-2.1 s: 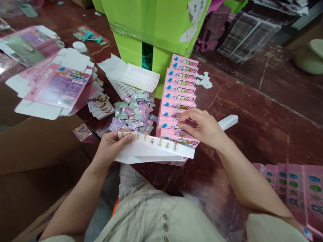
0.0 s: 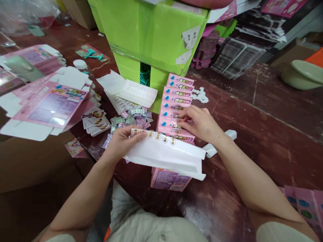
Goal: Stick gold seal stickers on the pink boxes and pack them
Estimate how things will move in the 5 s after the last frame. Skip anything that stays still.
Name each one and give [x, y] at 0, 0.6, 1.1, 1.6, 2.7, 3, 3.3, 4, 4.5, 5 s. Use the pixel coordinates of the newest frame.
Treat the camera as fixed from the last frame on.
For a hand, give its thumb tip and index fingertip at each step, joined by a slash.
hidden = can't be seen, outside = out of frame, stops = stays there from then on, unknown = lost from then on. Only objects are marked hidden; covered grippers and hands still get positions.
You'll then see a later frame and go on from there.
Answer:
white sticker sheet with one row of gold seals: [164, 153] [171, 143] [174, 138] [175, 132] [184, 125] [184, 121] [184, 116] [183, 113] [179, 112] [185, 110]
left hand: [148, 133]/[144, 135] [154, 124]/[151, 127] [159, 121]/[157, 122] [163, 119]/[162, 121] [170, 103]/[165, 114] [168, 99]/[166, 109] [169, 99]/[165, 108] [167, 98]/[167, 105] [165, 101]/[165, 105] [167, 96]/[167, 100]
right hand: [178, 122]/[180, 120] [180, 116]/[182, 116] [179, 113]/[177, 115] [182, 121]/[186, 126] [182, 104]/[180, 106] [180, 100]/[181, 102] [177, 93]/[180, 95] [176, 97]/[176, 98] [178, 89]/[179, 84] [172, 95]/[166, 95]

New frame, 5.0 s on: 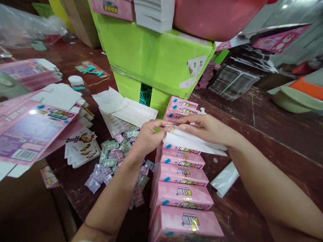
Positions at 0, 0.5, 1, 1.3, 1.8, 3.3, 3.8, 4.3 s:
white sticker sheet with one row of gold seals: [192, 141] [194, 141] [192, 138] [195, 141] [196, 137] [127, 107] [131, 135] [131, 135]
row of pink boxes: [182, 159] [182, 159] [182, 159] [182, 159] [182, 159] [182, 159] [186, 191] hidden
left hand: [174, 127]/[173, 130] [176, 127]/[171, 137] [174, 127]/[174, 132] [174, 126]/[171, 138] [172, 128]/[168, 138] [110, 129]/[108, 116] outside unknown
right hand: [180, 127]/[172, 125] [189, 106]/[190, 107] [185, 106]/[185, 103] [181, 111]/[177, 111] [188, 99]/[190, 99] [178, 103]/[183, 104] [173, 111]/[181, 118] unknown

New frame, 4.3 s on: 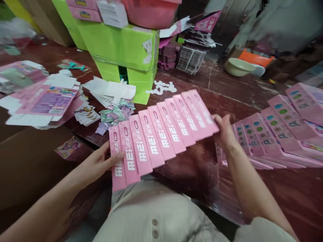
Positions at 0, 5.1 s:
row of pink boxes: [161, 134] [51, 146]
right hand: [218, 114]/[204, 120] [72, 153]/[71, 148]

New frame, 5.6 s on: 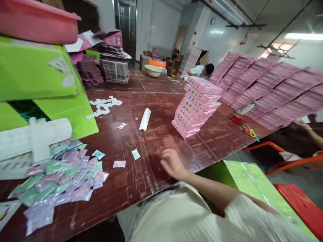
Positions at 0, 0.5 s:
right hand: [164, 162]/[162, 157] [184, 139]/[201, 133]

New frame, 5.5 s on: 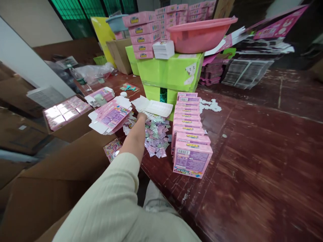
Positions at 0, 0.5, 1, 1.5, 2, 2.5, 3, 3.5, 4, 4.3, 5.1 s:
blank white backing paper: hidden hidden [295, 230] outside stops
white sticker sheet with two rows of gold seals: hidden [144, 98] [191, 112] [213, 198] [207, 196] [199, 196] [195, 183] [193, 184] [197, 193] [189, 189] [188, 181]

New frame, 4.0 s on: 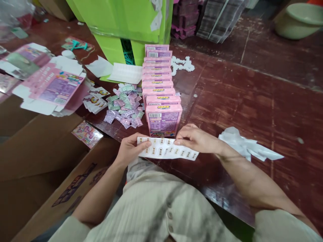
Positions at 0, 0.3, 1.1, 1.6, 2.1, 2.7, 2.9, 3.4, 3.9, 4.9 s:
white sticker sheet with two rows of gold seals: [168, 149] [161, 147] [160, 141] [182, 161] [215, 185] [163, 152] [156, 144] [148, 129] [151, 128] [153, 122]
left hand: [151, 143]/[149, 140] [153, 143]/[151, 142] [139, 134]/[138, 136] [165, 146]/[166, 147] [198, 148]/[203, 135] [143, 138]/[140, 119] [133, 132]/[128, 115] [127, 122]/[122, 114] [127, 120]/[124, 117] [130, 114]/[128, 113]
right hand: [174, 143]/[179, 144] [170, 147]/[174, 143] [191, 120]/[185, 118] [253, 96]/[211, 95] [259, 92]/[207, 100] [169, 109]/[173, 111] [165, 109]/[166, 106] [172, 120]/[173, 119] [162, 99]/[162, 97] [158, 92]/[159, 90]

